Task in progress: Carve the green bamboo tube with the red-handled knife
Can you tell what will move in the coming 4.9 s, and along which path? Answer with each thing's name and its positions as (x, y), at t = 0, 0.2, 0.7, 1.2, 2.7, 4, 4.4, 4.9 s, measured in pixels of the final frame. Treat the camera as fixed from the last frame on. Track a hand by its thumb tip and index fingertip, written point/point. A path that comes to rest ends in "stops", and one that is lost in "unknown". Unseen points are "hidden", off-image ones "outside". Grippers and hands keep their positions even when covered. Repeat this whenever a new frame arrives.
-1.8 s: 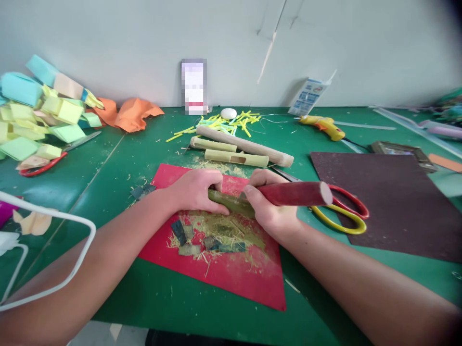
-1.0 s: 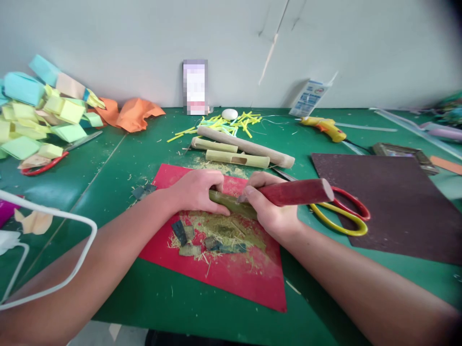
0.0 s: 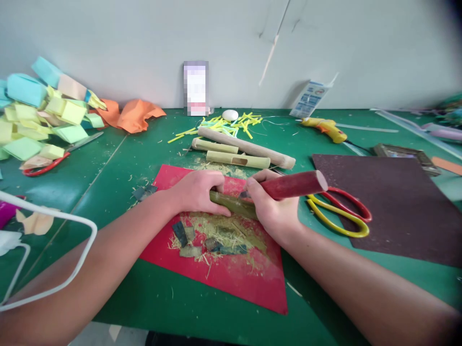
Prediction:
green bamboo tube: (234, 205) (234, 197) (235, 197) (231, 194) (237, 199) stops
red-handled knife: (286, 186) (295, 188) (295, 189) (279, 184) (270, 168) (287, 175) (292, 183) (298, 187)
left hand: (232, 215)/(217, 195) (232, 208)/(218, 189) (231, 199)/(223, 185) (232, 203)/(224, 186) (233, 208)/(218, 193) (230, 205)/(224, 194) (229, 205)/(226, 193) (224, 198)/(229, 190)
right hand: (248, 181)/(250, 192) (253, 174)/(254, 186) (252, 176)/(254, 188) (242, 177)/(245, 186) (246, 171)/(247, 184) (246, 167)/(248, 172) (251, 169)/(251, 174) (248, 175)/(253, 183)

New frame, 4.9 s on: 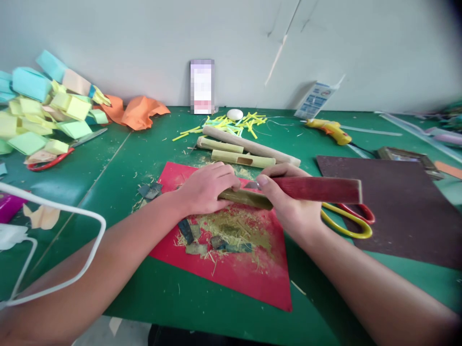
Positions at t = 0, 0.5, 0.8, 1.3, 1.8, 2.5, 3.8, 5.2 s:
red-handled knife: (307, 188) (293, 183) (281, 182) (277, 186) (278, 187) (277, 187) (276, 186) (296, 190)
left hand: (230, 197)/(235, 190) (238, 206)/(239, 192) (239, 208)/(233, 196) stops
right hand: (256, 175)/(261, 183) (247, 176)/(249, 179) (239, 184)/(239, 187) (236, 189)/(237, 188) (238, 194)/(237, 190) (239, 193)/(238, 190) (239, 194)/(238, 190) (255, 191)/(262, 200)

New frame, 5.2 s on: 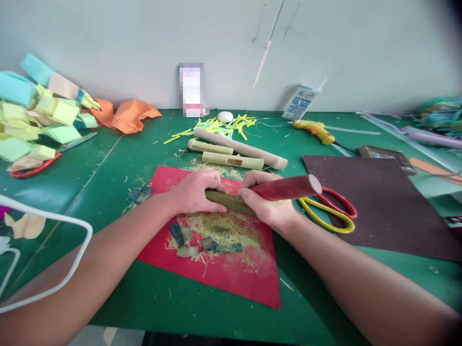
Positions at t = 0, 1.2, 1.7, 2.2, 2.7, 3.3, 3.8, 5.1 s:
red-handled knife: (281, 189) (264, 181) (261, 185) (261, 187) (265, 191) (264, 185) (264, 182) (261, 185)
right hand: (242, 192)/(250, 200) (228, 185)/(238, 190) (225, 189)/(242, 197) (225, 193)/(234, 189) (227, 193)/(238, 194) (227, 189)/(233, 191) (227, 187)/(234, 191) (234, 199)/(229, 190)

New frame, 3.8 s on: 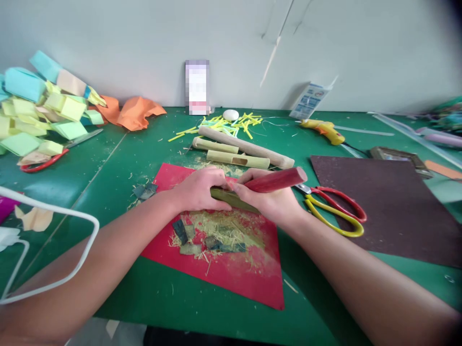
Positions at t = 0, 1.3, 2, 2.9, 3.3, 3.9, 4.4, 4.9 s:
red-handled knife: (271, 182) (267, 185) (268, 191) (266, 188) (275, 189) (289, 192) (269, 188) (268, 188)
right hand: (232, 186)/(239, 190) (239, 198)/(234, 190) (232, 198)/(231, 193) (231, 194)/(235, 191) (238, 189)/(245, 193) (246, 185)/(253, 192) (232, 191)/(236, 188) (232, 191)/(234, 187)

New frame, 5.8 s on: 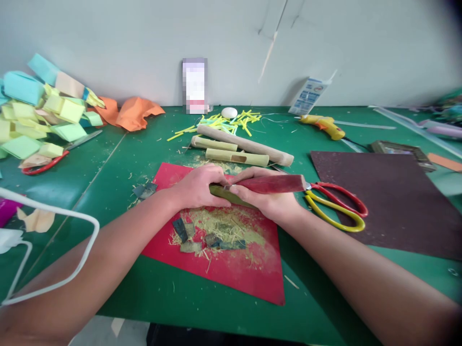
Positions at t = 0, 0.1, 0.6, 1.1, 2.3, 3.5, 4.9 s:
red-handled knife: (266, 185) (265, 188) (283, 192) (296, 188) (273, 193) (271, 185) (282, 191)
right hand: (230, 188)/(233, 184) (229, 189)/(233, 187) (241, 186)/(253, 195) (247, 179)/(255, 189) (234, 189)/(239, 195) (231, 185)/(235, 183) (241, 184)/(244, 190)

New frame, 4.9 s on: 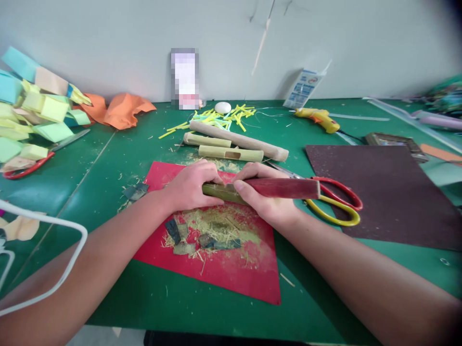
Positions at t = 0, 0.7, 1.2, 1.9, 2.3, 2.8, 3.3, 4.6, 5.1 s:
red-handled knife: (276, 188) (260, 188) (269, 198) (267, 185) (260, 186) (285, 190) (267, 184) (277, 186) (262, 185)
right hand: (234, 182)/(238, 188) (222, 190)/(225, 186) (229, 192)/(235, 198) (227, 185)/(229, 184) (222, 188)/(225, 184) (238, 185)/(251, 195) (226, 184)/(230, 185) (236, 182)/(240, 188) (224, 187)/(225, 183)

